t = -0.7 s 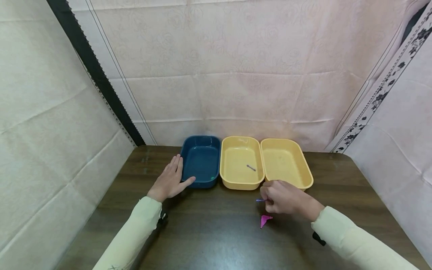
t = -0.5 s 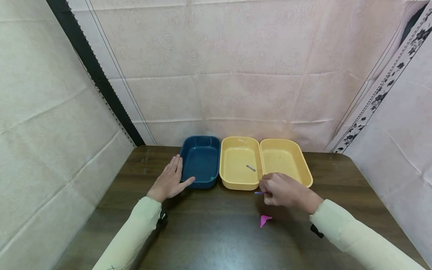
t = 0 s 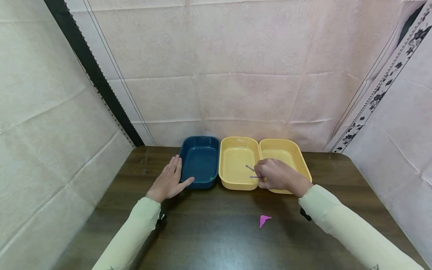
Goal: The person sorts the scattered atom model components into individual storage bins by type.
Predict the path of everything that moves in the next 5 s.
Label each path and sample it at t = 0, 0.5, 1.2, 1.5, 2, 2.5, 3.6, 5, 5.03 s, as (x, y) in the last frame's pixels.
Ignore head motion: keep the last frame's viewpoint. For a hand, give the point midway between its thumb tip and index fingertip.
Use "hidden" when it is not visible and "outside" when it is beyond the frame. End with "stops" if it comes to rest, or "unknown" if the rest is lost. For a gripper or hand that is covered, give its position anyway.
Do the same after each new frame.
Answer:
pink teardrop-shaped model piece: (262, 221) (262, 221) (262, 221) (262, 221) (262, 221) (263, 221) (265, 206) (283, 173) (283, 173)
right hand: (260, 180) (255, 173) (255, 178) (260, 188) (264, 208) (264, 222) (269, 207) (286, 176) (286, 176)

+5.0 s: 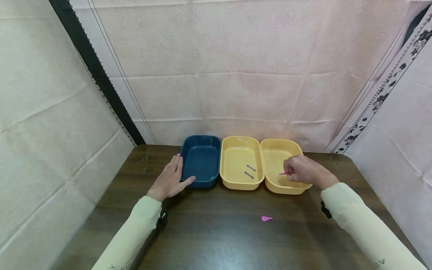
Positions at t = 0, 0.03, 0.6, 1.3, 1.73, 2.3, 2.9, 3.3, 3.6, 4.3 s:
pink teardrop-shaped model piece: (267, 218) (267, 218) (267, 218) (267, 218) (267, 218) (266, 218) (266, 212) (272, 200) (280, 190) (286, 177)
right hand: (287, 176) (287, 176) (286, 166) (278, 186) (270, 206) (268, 220) (269, 215) (274, 203) (280, 194) (288, 181)

